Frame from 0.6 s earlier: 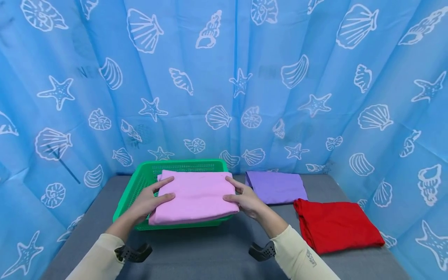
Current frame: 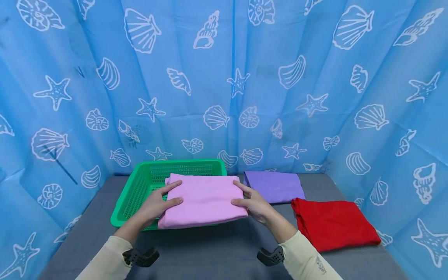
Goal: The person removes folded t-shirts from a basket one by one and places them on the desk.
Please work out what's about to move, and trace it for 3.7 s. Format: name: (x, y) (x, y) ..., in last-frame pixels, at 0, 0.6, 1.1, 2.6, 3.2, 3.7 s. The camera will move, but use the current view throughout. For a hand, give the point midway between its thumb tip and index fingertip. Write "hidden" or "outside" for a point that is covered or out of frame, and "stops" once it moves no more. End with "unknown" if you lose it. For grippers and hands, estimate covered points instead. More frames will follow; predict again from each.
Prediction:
folded pink t-shirt: (203, 201) (213, 204) (223, 207) (265, 217) (277, 228) (274, 230)
left hand: (186, 190) (196, 194) (204, 197) (245, 211) (258, 225) (251, 224)
right hand: (236, 191) (246, 195) (256, 198) (296, 210) (306, 218) (304, 222)

